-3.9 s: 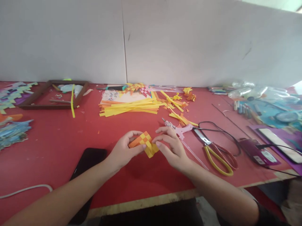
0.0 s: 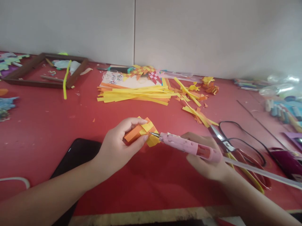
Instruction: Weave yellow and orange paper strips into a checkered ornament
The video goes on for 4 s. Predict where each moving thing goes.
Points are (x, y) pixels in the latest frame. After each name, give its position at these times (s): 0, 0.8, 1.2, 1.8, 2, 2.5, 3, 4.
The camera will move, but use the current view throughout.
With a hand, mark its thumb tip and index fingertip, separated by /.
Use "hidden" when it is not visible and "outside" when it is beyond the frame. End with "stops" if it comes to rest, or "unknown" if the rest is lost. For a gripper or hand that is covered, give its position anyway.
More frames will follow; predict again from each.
woven yellow and orange paper ornament: (144, 131) (144, 130) (144, 130) (146, 132) (148, 135) (155, 150) (156, 151) (158, 145)
pink hot glue gun: (187, 146) (187, 146) (185, 146) (181, 132) (186, 131) stops
left hand: (146, 134)/(143, 124) (144, 136)/(143, 127) (143, 135)/(144, 128) (146, 134)/(137, 113) (150, 138)/(142, 117) (160, 155)/(154, 136) (161, 154)/(158, 138) (162, 152)/(157, 135)
right hand: (188, 151)/(182, 151) (189, 151)/(183, 151) (189, 152)/(182, 150) (197, 137)/(185, 129) (210, 130)/(193, 118) (168, 154)/(164, 157) (168, 161)/(164, 162) (162, 151)/(165, 157)

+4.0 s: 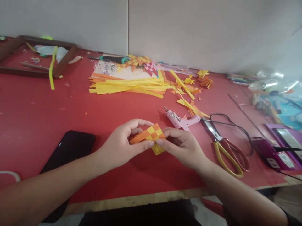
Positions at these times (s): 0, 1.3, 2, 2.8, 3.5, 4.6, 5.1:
woven yellow and orange paper ornament: (152, 136) (155, 141) (153, 141) (155, 138) (156, 134) (156, 142) (157, 140)
left hand: (156, 142)/(152, 127) (155, 143)/(150, 144) (154, 143)/(151, 144) (154, 137)/(153, 134) (148, 123)/(149, 130) (159, 166)/(156, 125) (161, 149)/(156, 126)
right hand: (156, 141)/(159, 147) (159, 139)/(162, 144) (157, 139)/(159, 144) (159, 136)/(164, 142) (164, 137)/(159, 139) (160, 145)/(161, 146) (160, 143)/(167, 144)

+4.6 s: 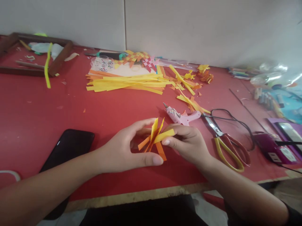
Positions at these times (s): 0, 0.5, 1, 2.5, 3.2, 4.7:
left hand: (159, 162)/(155, 122) (160, 145)/(156, 123) (153, 132)/(151, 124) (154, 142)/(157, 127) (156, 145)/(164, 138) (161, 156)/(159, 127)
right hand: (159, 141)/(160, 143) (160, 139)/(166, 141) (163, 135)/(173, 138) (159, 138)/(158, 140) (160, 136)/(162, 134) (161, 141)/(156, 128)

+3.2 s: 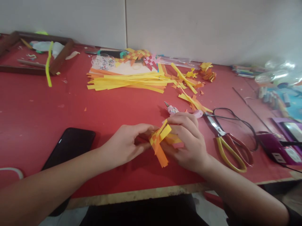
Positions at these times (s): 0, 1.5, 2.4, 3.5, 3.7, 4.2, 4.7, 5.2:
woven yellow and orange paper ornament: (159, 140) (160, 138) (157, 139) (156, 140) (156, 141) (158, 140) (149, 134) (146, 129)
pink hot glue gun: (178, 114) (178, 114) (178, 114) (178, 114) (178, 114) (178, 114) (182, 120) (211, 99)
left hand: (157, 144)/(165, 137) (162, 155)/(160, 126) (154, 135)/(154, 129) (153, 134)/(149, 122) (153, 136)/(150, 123) (152, 134)/(151, 122) (150, 126)/(143, 118) (144, 120)/(139, 113)
right hand: (161, 135)/(163, 134) (162, 140)/(157, 127) (162, 135)/(163, 108) (161, 137)/(166, 107) (162, 135)/(166, 107) (163, 133)/(167, 106) (195, 121)/(182, 110) (190, 112)/(188, 111)

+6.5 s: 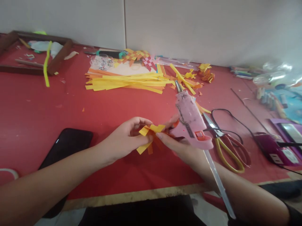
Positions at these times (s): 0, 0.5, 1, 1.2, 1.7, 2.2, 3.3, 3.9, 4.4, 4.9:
woven yellow and orange paper ornament: (151, 135) (154, 131) (147, 121) (148, 121) (147, 123) (148, 121) (144, 120) (143, 125) (141, 123) (139, 123)
pink hot glue gun: (191, 119) (192, 110) (191, 128) (190, 135) (181, 137) (181, 137) (181, 137) (178, 138) stops
left hand: (155, 136)/(152, 127) (158, 132)/(153, 128) (149, 120)/(146, 124) (149, 119)/(149, 122) (153, 123)/(150, 124) (152, 121)/(146, 119) (147, 117)/(144, 118) (148, 121)/(145, 114) (145, 119)/(143, 112) (142, 118)/(141, 110)
right hand: (158, 132)/(165, 129) (166, 123)/(166, 120) unknown

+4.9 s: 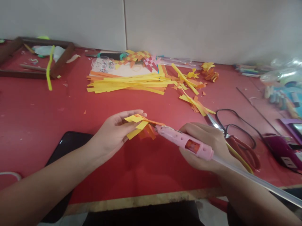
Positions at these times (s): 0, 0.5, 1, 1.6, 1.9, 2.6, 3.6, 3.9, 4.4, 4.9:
woven yellow and orange paper ornament: (141, 125) (140, 124) (140, 122) (151, 134) (153, 136) (169, 127) (164, 140) (163, 140) (161, 140) (161, 135)
pink hot glue gun: (182, 140) (180, 140) (176, 120) (172, 115) stops
left hand: (143, 120)/(142, 112) (141, 119)/(141, 111) (136, 117)/(141, 110) (142, 140)/(155, 125) (144, 139)/(157, 126) (139, 120)/(141, 122) (162, 146)/(157, 149) (160, 145)/(161, 146) (160, 144)/(159, 150) (160, 139)/(159, 141)
right hand: (184, 141)/(183, 142) (185, 140)/(184, 141) (190, 127)/(182, 115) (163, 128)/(157, 126) (164, 131)/(158, 131) (171, 131)/(169, 132) (162, 144)/(165, 145) (163, 144)/(165, 146) (162, 145)/(163, 148) (163, 139)/(163, 143)

